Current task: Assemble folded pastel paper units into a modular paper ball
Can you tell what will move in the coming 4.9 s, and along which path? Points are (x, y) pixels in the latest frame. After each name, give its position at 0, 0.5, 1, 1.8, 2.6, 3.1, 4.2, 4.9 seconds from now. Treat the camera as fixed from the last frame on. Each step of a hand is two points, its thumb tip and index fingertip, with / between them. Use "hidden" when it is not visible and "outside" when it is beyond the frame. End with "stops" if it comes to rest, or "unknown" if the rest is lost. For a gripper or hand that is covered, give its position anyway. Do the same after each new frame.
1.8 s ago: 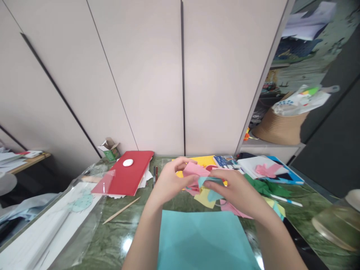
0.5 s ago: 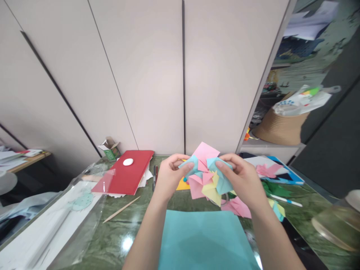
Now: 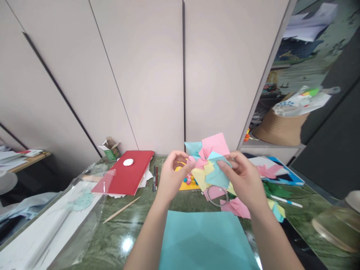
left hand: (193, 161)/(187, 159) (195, 165)/(190, 163) (201, 170)/(189, 147) (206, 168)/(202, 154) (203, 166)/(197, 152) (202, 168)/(199, 152) (203, 165)/(202, 154) (208, 171)/(205, 157)
right hand: (219, 162)/(221, 162) (225, 160)/(220, 152) (220, 160)/(223, 154) (210, 166)/(214, 155) (210, 167)/(209, 157) (210, 169)/(215, 151) (207, 164)/(205, 163) (210, 164)/(207, 168)

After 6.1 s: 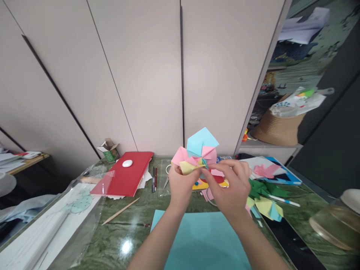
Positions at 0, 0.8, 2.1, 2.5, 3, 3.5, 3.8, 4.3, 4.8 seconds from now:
pink, blue and yellow modular origami assembly: (199, 155) (202, 156) (200, 157) (202, 159) stops
left hand: (203, 166)/(194, 158) (208, 171)/(204, 162) (202, 164)/(200, 160) (203, 166)/(203, 158) (207, 167)/(207, 162) (204, 165)/(204, 159) (205, 168)/(204, 159) (209, 170)/(204, 157) (207, 173)/(204, 165)
right hand: (207, 169)/(209, 169) (209, 171)/(210, 166) (212, 169)/(212, 171) (219, 165)/(221, 160) (214, 166)/(213, 165) (213, 168)/(212, 165) (213, 168)/(217, 152) (211, 167)/(218, 148) (209, 166)/(208, 155)

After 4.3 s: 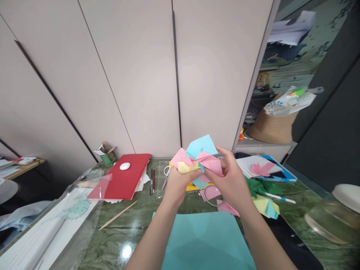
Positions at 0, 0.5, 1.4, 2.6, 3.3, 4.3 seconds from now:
left hand: (204, 171)/(199, 158) (202, 174)/(200, 165) (191, 163)/(190, 162) (187, 162)/(183, 148) (191, 167)/(187, 152) (192, 168)/(188, 153)
right hand: (206, 168)/(212, 148) (203, 167)/(203, 156) (202, 169)/(202, 171) (207, 163)/(208, 160) (209, 163)/(210, 163) (207, 163)/(205, 157)

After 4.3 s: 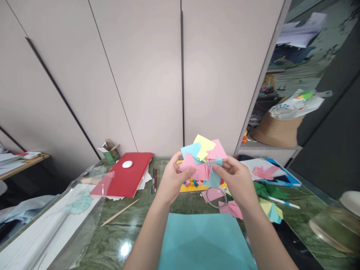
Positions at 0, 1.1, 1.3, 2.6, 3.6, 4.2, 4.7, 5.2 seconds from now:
pink, blue and yellow modular origami assembly: (204, 160) (197, 158) (197, 158) (201, 159) (200, 158) stops
left hand: (197, 168)/(193, 153) (191, 161)/(191, 154) (191, 162)/(194, 156) (205, 170)/(202, 164) (203, 168)/(201, 158) (198, 166)/(199, 157) (199, 168)/(200, 161) (194, 165)/(195, 160)
right hand: (212, 164)/(210, 158) (223, 162)/(229, 153) (212, 169)/(214, 165) (214, 169)/(215, 172) (212, 171)/(211, 171) (210, 174)/(205, 174) (209, 175)/(206, 174) (221, 166)/(226, 147)

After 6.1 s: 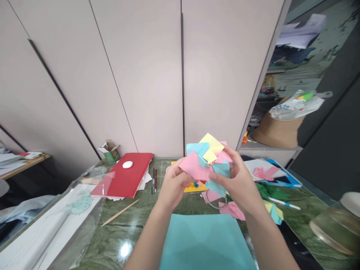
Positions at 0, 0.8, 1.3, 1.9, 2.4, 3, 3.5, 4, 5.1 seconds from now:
left hand: (194, 176)/(198, 160) (201, 179)/(202, 163) (200, 179)/(202, 161) (199, 174)/(199, 168) (199, 174)/(198, 170) (201, 173)/(202, 174) (199, 173)/(196, 178) (198, 171)/(196, 179) (200, 170)/(199, 179)

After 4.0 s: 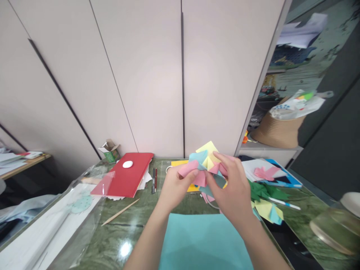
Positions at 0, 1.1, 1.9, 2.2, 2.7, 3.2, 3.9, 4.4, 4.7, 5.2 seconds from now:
pink, blue and yellow modular origami assembly: (205, 166) (207, 169) (204, 160) (200, 160) (207, 163) (207, 162) (202, 158) (203, 159) (202, 163) (202, 163)
left hand: (197, 171)/(196, 179) (200, 170)/(199, 179) (197, 168)/(199, 169) (195, 165)/(199, 169) (199, 171)/(207, 173) (197, 165)/(203, 180) (189, 161)/(194, 171) (193, 163)/(193, 173) (197, 163)/(196, 168) (196, 164)/(195, 166)
right hand: (211, 171)/(213, 153) (207, 173)/(217, 150) (220, 168)/(232, 144) (213, 174)/(208, 159) (213, 170)/(209, 167) (206, 175)/(202, 167) (208, 174)/(196, 162) (213, 166)/(216, 151) (205, 169)/(208, 160) (203, 167)/(207, 158)

